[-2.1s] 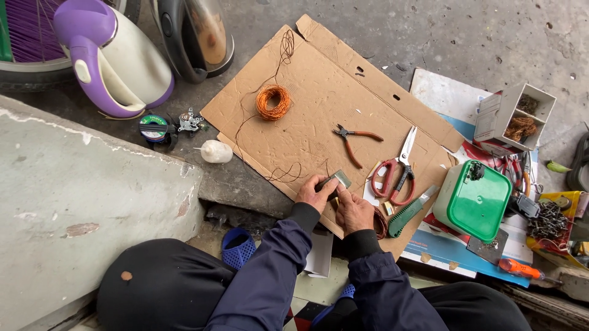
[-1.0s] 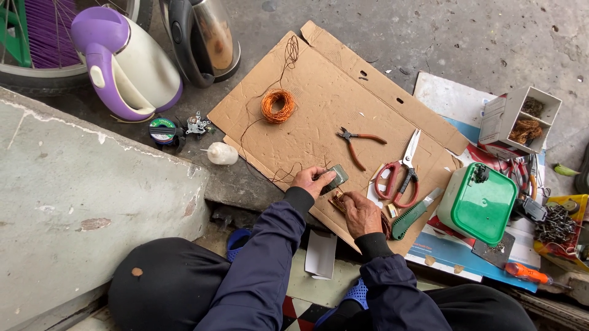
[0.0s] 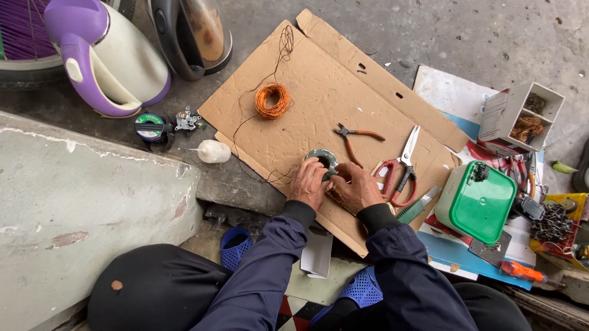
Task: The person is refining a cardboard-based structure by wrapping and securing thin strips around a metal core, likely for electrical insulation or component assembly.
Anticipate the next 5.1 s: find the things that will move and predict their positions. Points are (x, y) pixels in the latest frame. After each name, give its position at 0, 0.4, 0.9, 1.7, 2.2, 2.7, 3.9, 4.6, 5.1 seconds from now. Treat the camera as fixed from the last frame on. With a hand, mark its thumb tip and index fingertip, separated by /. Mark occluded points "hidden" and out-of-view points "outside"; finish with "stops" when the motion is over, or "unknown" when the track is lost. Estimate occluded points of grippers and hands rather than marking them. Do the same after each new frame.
green toroidal metal core: (322, 164) (325, 164) (324, 164) (325, 162) (321, 164) (321, 164) (320, 163) (326, 180) (324, 176)
yellow shuttle wound with copper wire: (338, 198) (338, 198) (338, 198) (338, 198) (338, 198) (338, 198) (345, 194) (357, 194) (371, 187)
left hand: (331, 179)/(327, 172) (330, 179)/(325, 170) (330, 180)/(327, 170) (329, 182)/(327, 170) (331, 181)/(324, 174) (327, 178)/(325, 173) (325, 180)/(320, 171) (330, 177)/(321, 180) (321, 165)/(313, 175)
right hand: (333, 179)/(337, 170) (342, 187)/(339, 174) (342, 181)/(340, 178) (332, 173)/(336, 177) (334, 171)/(335, 175) (333, 174)/(334, 179) (341, 202)/(350, 194) (361, 188)/(350, 184) (373, 185)/(360, 209)

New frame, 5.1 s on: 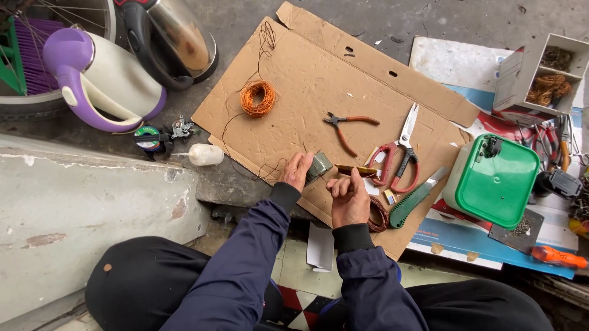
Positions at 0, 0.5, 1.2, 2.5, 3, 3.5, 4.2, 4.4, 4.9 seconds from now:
yellow shuttle wound with copper wire: (355, 171) (325, 142) stops
left hand: (311, 155)/(308, 166) (309, 141)/(314, 159) (301, 142)/(310, 161) (312, 140)/(318, 147) (312, 147)/(319, 149) (312, 156)/(314, 164) (311, 157)/(315, 157) (320, 156)/(319, 157) (323, 174)/(318, 153)
right hand: (359, 170)/(347, 196) (351, 173)/(338, 199) (342, 182)/(338, 209) (327, 132)/(326, 155) (336, 123)/(335, 145) (341, 128)/(334, 148) (345, 129)/(336, 149) (345, 128)/(335, 149) (356, 140)/(345, 163)

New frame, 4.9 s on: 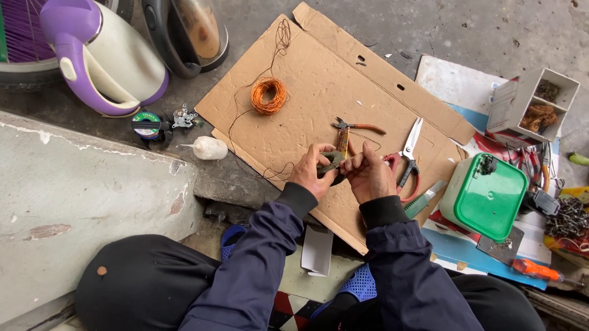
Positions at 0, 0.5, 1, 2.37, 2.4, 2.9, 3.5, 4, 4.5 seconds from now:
green toroidal metal core: (330, 167) (329, 184) (329, 184) (331, 184) (331, 184) (330, 184) (328, 178) stops
left hand: (335, 172)/(331, 150) (335, 204)/(333, 180) (337, 203)/(331, 171) (329, 205)/(331, 186) (329, 205)/(331, 186) (330, 206)/(330, 189) (331, 197)/(330, 187) stops
right hand: (371, 141)/(358, 162) (377, 184)/(359, 201) (360, 185)/(348, 200) (335, 199)/(337, 205) (335, 199)/(337, 205) (338, 196)/(338, 203) (378, 184)/(363, 193) (355, 196)/(364, 189) (347, 200)/(348, 193)

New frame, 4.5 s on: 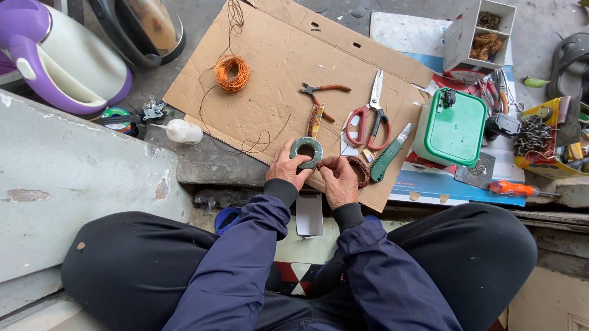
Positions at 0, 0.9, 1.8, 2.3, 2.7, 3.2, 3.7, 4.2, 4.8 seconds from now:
green toroidal metal core: (306, 153) (307, 153) (307, 152) (306, 144) (302, 141) (301, 167) (308, 165) stops
left hand: (313, 171)/(310, 160) (314, 171)/(311, 161) (313, 171)/(308, 160) (310, 147)/(305, 140) (302, 134)/(301, 134) (306, 157)/(304, 159) (310, 160)/(307, 158) (318, 166)/(312, 163) (318, 165)/(312, 162)
right hand: (323, 169)/(323, 161) (322, 168)/(321, 157) (328, 171)/(330, 159) (326, 154)/(326, 149) (315, 148)/(315, 141) (307, 159)/(309, 154) (317, 161)/(322, 162) (326, 165)/(332, 164) (320, 168)/(328, 166)

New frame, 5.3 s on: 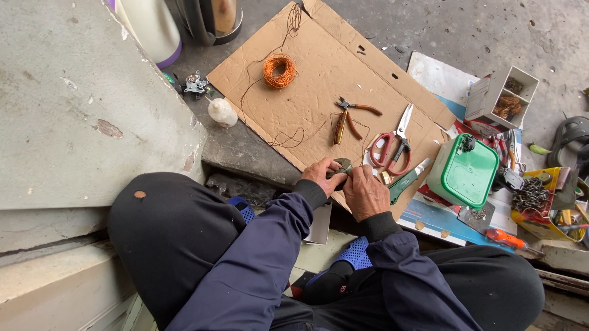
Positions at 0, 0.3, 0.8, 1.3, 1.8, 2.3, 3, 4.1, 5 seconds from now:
green toroidal metal core: (341, 172) (340, 173) (341, 173) (331, 164) (330, 166) (335, 166) (335, 164) (334, 167) (337, 169)
left hand: (347, 174)/(340, 170) (346, 166)/(337, 167) (341, 164)/(338, 167) (342, 175)/(337, 173) (336, 185)/(337, 159) (339, 183)/(337, 168) (339, 175)/(336, 174) (335, 167)/(330, 171) (340, 169)/(334, 172)
right hand: (349, 179)/(355, 178) (347, 178)/(351, 178) (353, 173)/(354, 168) (345, 183)/(345, 176) (345, 168)/(349, 175) (346, 177)/(345, 183) (342, 173)/(343, 181) (339, 187)/(338, 187) (341, 194)/(339, 192)

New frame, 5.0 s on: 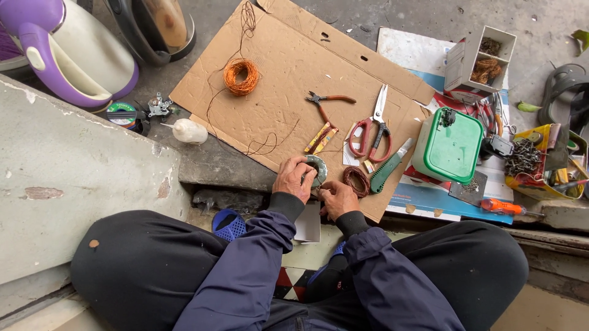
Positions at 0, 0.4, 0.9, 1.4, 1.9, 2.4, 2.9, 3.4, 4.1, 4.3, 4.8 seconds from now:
left hand: (316, 171)/(311, 174) (316, 171)/(309, 173) (315, 171)/(313, 174) (314, 191)/(313, 174) (314, 191)/(313, 173) (309, 180)/(313, 175) (313, 191)/(314, 178) (317, 190)/(314, 170) (320, 191)/(312, 181) (318, 192)/(311, 180) (313, 191)/(308, 179)
right hand: (321, 194)/(321, 191) (323, 194)/(321, 193) (323, 190)/(322, 192) (325, 195)/(323, 194) (323, 190)/(322, 187) (322, 193)/(322, 191) (321, 193)/(321, 191) (324, 199)/(324, 199) (329, 206)/(327, 209) (337, 203)/(334, 204) (329, 194)/(329, 190)

